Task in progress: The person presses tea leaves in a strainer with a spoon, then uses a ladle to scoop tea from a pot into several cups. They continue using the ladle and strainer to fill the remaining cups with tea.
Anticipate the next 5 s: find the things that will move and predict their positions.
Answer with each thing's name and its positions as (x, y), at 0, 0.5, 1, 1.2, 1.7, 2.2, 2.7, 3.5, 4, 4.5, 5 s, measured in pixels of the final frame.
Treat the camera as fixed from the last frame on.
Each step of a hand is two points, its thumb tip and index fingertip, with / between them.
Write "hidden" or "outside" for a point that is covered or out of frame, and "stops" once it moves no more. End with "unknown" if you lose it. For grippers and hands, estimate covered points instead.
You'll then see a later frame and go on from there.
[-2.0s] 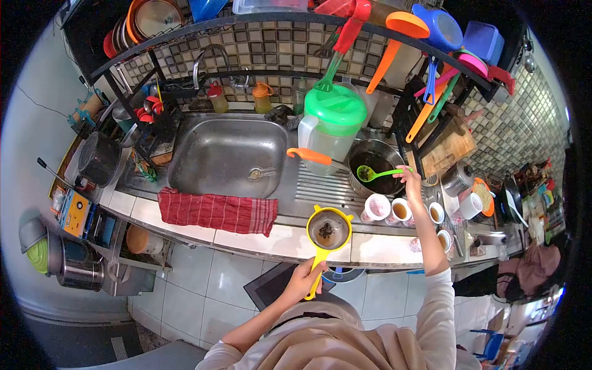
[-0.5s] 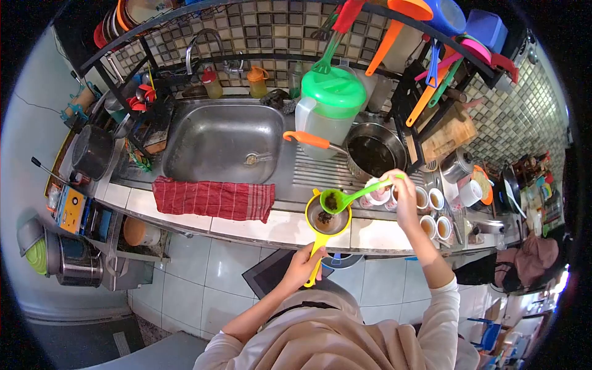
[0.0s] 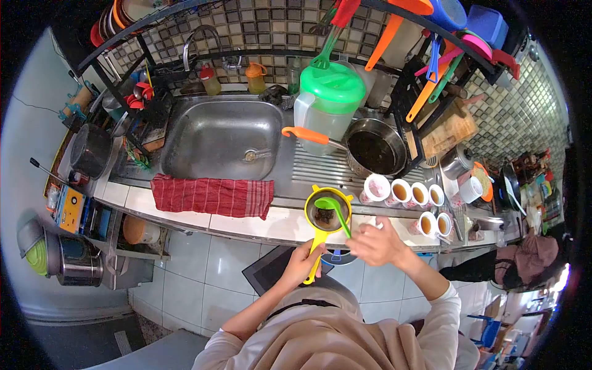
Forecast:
green plastic ladle: (336, 209) (386, 145) (381, 159) (377, 159) (375, 155) (379, 152) stops
right hand: (355, 244)/(353, 237) (400, 157)/(397, 152) (394, 153)/(390, 153) (397, 150)/(390, 151) (407, 143)/(398, 144) (413, 140)/(404, 141) (418, 136)/(408, 138) stops

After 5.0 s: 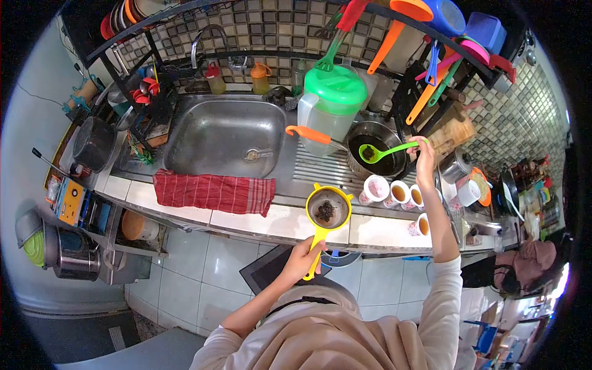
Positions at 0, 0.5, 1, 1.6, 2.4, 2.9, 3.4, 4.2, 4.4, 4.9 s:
green plastic ladle: (382, 154) (361, 176) (345, 199) (340, 200) (326, 204) (327, 206) (332, 204) (337, 197) (337, 195) (339, 192)
right hand: (420, 138)/(411, 140) (404, 153)/(394, 158) (372, 201)/(368, 202) (365, 193)/(360, 199) (343, 168)/(344, 192) (356, 170)/(350, 194) (371, 174)/(360, 198) (371, 182)/(359, 204) (374, 185)/(361, 206) (376, 180)/(362, 202)

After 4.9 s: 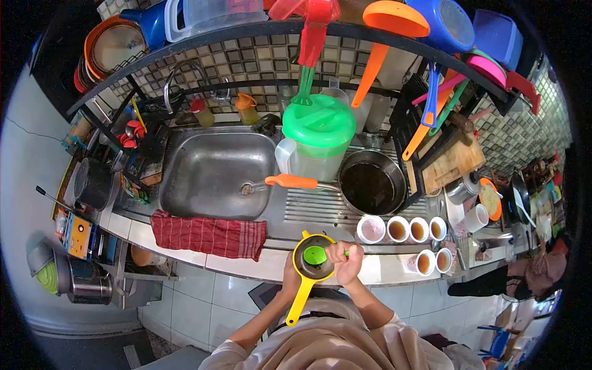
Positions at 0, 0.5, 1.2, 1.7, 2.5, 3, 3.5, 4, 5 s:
yellow strainer: (313, 269) (316, 245) (317, 236) stops
green plastic ladle: (318, 255) (322, 228) (322, 215) (320, 218) stops
left hand: (314, 267)/(306, 253) (314, 244)/(309, 234) (311, 236)/(307, 226) (292, 244)/(290, 243) (278, 256)/(279, 272) (274, 263)/(286, 277) (278, 261)/(292, 272) (277, 261)/(294, 273) (298, 263)/(306, 271)
right hand: (357, 245)/(346, 262) (357, 215)/(346, 234) (349, 196)/(343, 218) (346, 202)/(341, 220) (344, 204)/(340, 222) (342, 209)/(338, 225) unknown

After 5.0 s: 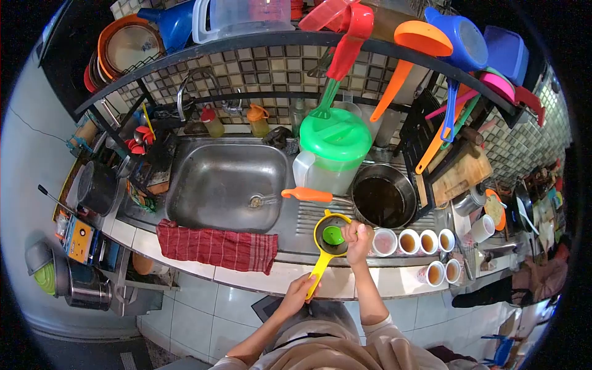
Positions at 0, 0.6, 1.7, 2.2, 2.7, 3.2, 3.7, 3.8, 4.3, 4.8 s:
left hand: (313, 276)/(320, 285) (316, 278)/(324, 285) (308, 278)/(310, 277) (308, 278)/(308, 277) (308, 276)/(308, 277) (299, 272)/(301, 275) stops
right hand: (361, 224)/(356, 241) (360, 221)/(357, 240) (347, 216)/(348, 233) (353, 212)/(353, 232) (350, 214)/(352, 233) (346, 219)/(346, 234) (350, 215)/(351, 232) stops

